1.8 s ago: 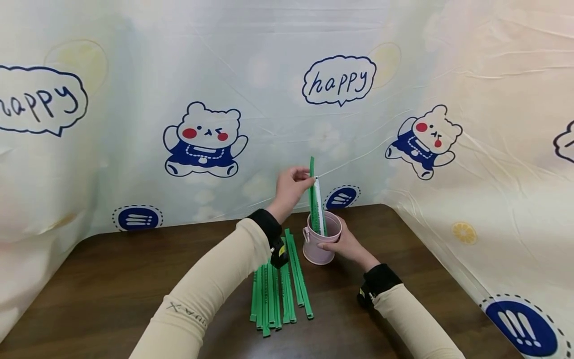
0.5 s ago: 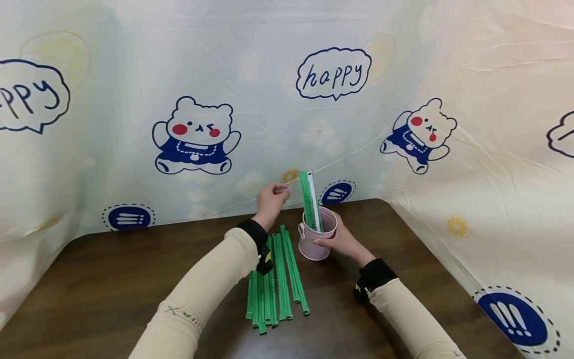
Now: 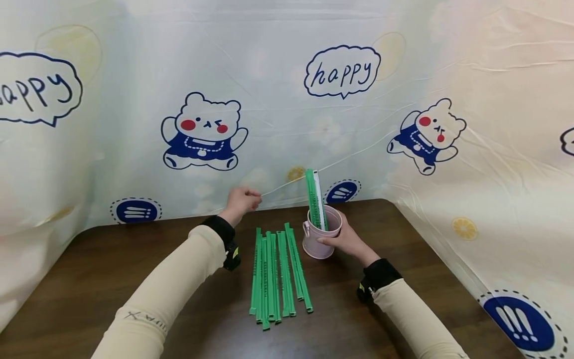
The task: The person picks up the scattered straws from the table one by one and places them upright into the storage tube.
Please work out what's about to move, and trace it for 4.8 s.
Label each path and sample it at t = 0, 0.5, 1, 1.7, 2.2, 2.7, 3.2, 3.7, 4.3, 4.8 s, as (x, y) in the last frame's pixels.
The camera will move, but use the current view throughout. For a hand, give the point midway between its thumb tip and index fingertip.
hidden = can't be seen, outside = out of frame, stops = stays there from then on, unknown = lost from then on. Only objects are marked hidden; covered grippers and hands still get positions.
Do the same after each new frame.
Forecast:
green wrapped straw: (256, 271) (256, 271) (256, 270) (251, 270) (251, 272) (247, 239) (276, 162) (316, 171) (316, 194) (312, 200)
left hand: (252, 198) (247, 239) (249, 242) (248, 240) (248, 241) (243, 209) (265, 140) (305, 146) (307, 180) (301, 193)

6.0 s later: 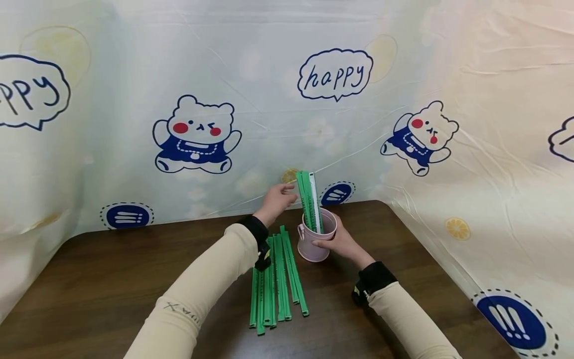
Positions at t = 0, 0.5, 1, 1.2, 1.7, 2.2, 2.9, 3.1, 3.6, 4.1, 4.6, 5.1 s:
green wrapped straw: (255, 282) (255, 282) (255, 282) (255, 282) (250, 283) (243, 282) (240, 276) (242, 268) (248, 217) (270, 166) (312, 176) (328, 199)
left hand: (287, 190) (254, 215) (247, 247) (247, 249) (248, 249) (245, 250) (245, 245) (244, 237) (246, 185) (263, 131) (302, 140) (321, 177)

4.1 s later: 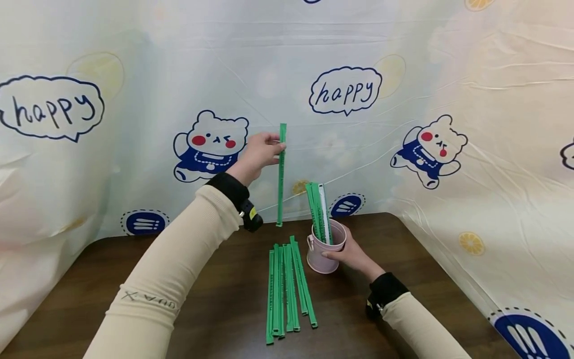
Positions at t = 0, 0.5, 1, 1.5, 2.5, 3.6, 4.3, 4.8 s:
green wrapped straw: (282, 176) (323, 185) (338, 208) (340, 216) (333, 213) stops
green wrapped straw: (270, 296) (270, 296) (270, 296) (270, 296) (270, 296) (270, 296) (261, 294) (262, 284)
left hand: (276, 142) (313, 151) (331, 187) (333, 198) (287, 183) (264, 261) (263, 258) (264, 245)

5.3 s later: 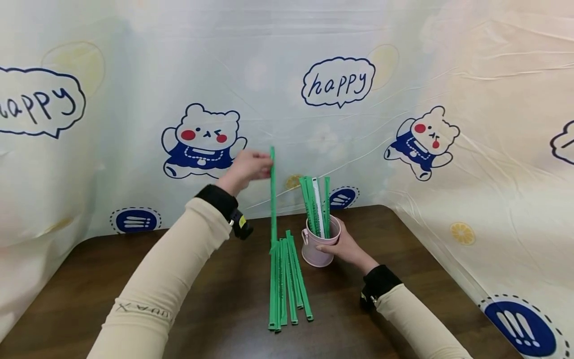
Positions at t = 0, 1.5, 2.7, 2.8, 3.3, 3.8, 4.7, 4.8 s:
green wrapped straw: (274, 199) (329, 208) (328, 208) (328, 208) (328, 208) (328, 208) hidden hidden
green wrapped straw: (273, 284) (273, 284) (273, 284) (273, 283) (272, 283) (267, 279) (311, 177) (318, 184)
left hand: (265, 163) (318, 191) (265, 253) (267, 254) (267, 252) (262, 247) (297, 152) (307, 161)

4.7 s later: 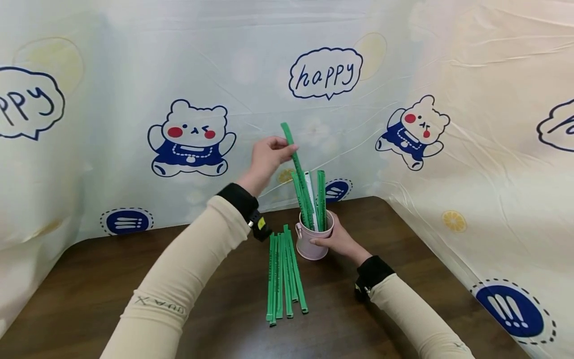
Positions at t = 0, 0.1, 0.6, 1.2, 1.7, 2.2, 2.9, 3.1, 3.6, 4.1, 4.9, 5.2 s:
green wrapped straw: (300, 172) (307, 179) (321, 201) (313, 201) hidden hidden hidden hidden hidden hidden hidden hidden
green wrapped straw: (271, 276) (271, 276) (271, 276) (271, 276) (271, 276) (271, 276) (271, 275) (267, 275) (262, 275) (258, 257) (297, 185) (302, 197)
left hand: (286, 146) (296, 155) (317, 193) (305, 197) (287, 182) (262, 212) (262, 246) (261, 247) (262, 247) (253, 223) (284, 166) (291, 185)

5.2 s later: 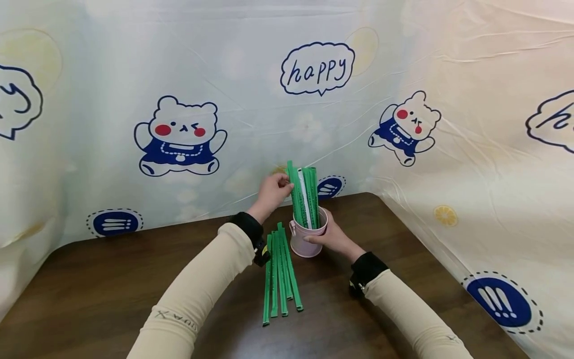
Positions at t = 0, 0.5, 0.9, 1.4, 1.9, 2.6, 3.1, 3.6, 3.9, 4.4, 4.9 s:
green wrapped straw: (267, 280) (267, 280) (267, 280) (267, 280) (258, 278) (246, 273) (251, 212) (290, 169) (311, 189) (297, 199) (295, 198)
left hand: (284, 183) (283, 191) (267, 202) (258, 244) (260, 248) (247, 236) (242, 177) (272, 142) (298, 168) (286, 185) (281, 182)

